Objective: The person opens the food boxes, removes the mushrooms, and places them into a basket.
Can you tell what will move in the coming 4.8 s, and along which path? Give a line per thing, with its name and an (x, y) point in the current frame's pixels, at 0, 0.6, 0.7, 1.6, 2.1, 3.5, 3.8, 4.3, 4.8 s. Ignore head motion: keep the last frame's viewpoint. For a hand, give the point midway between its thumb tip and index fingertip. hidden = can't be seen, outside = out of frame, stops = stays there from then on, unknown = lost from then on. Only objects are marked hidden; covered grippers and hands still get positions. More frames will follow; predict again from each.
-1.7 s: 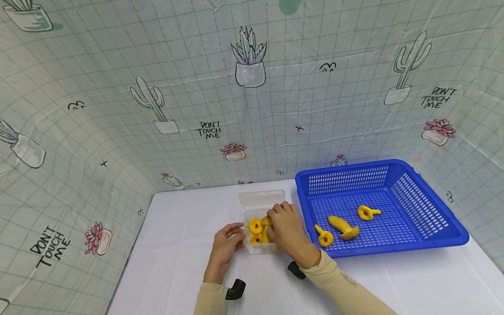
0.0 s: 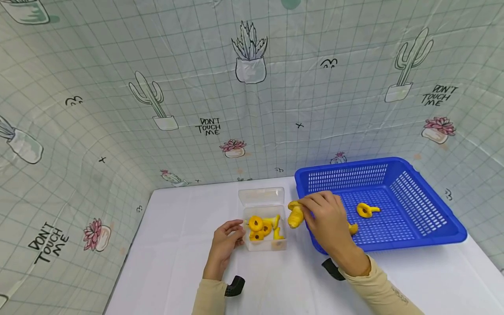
large yellow mushroom: (296, 214) (328, 203) (331, 203) (332, 187) (326, 191) stops
right hand: (301, 204) (334, 196) (338, 195) (332, 186) (294, 210) (254, 224) (254, 225) (255, 222) (261, 216)

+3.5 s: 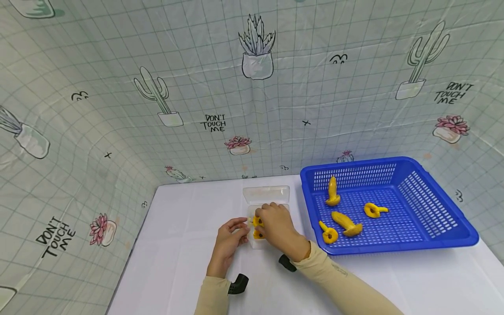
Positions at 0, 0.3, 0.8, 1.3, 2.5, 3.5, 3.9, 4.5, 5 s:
small yellow mushroom: (257, 221) (256, 221) (256, 221) (257, 218) (301, 208) (346, 214) (355, 216) stops
right hand: (259, 222) (258, 224) (260, 220) (265, 214) (311, 203) (354, 209) (356, 207) (304, 223) (274, 225)

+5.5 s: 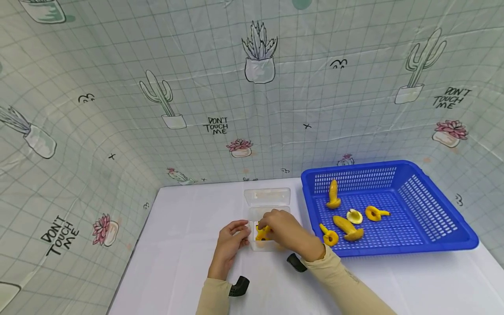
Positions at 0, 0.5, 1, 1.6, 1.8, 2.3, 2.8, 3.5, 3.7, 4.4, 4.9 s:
small yellow mushroom: (261, 235) (260, 235) (260, 236) (264, 227) (267, 222) (285, 219) (308, 220) (344, 216) (352, 216) (354, 209) (326, 221)
right hand: (265, 230) (262, 233) (263, 233) (267, 227) (269, 225) (291, 222) (313, 223) (348, 220) (355, 220) (359, 213) (334, 217)

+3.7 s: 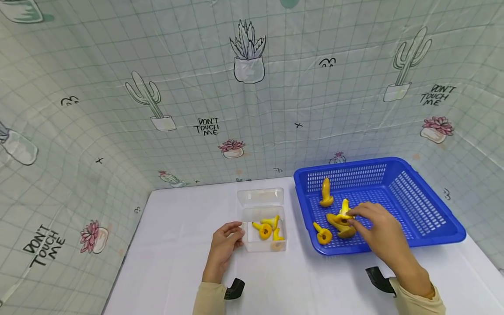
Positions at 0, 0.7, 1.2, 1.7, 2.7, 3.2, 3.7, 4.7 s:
small yellow mushroom: (344, 214) (346, 207) (319, 219) stops
right hand: (348, 218) (351, 211) (327, 215) (289, 222) (262, 229) (261, 228) (265, 227) (267, 227)

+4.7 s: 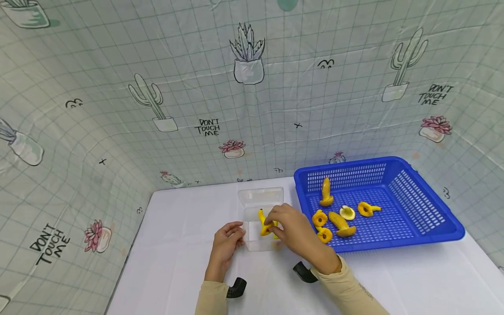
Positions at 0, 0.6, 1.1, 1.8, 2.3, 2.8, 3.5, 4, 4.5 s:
small yellow mushroom: (265, 225) (286, 221) (304, 220) (327, 211) (334, 219) (334, 224) stops
right hand: (268, 226) (291, 224) (308, 222) (333, 215) (321, 214) (286, 225) (274, 222) stops

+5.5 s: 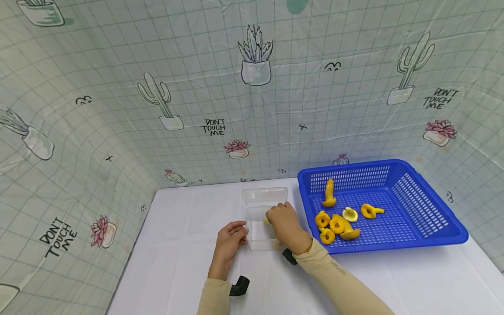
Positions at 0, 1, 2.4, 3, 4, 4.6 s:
small yellow mushroom: (268, 221) (267, 233) (294, 219) (325, 211) (351, 205) (353, 207)
right hand: (278, 230) (270, 233) (301, 226) (332, 220) (356, 214) (357, 212)

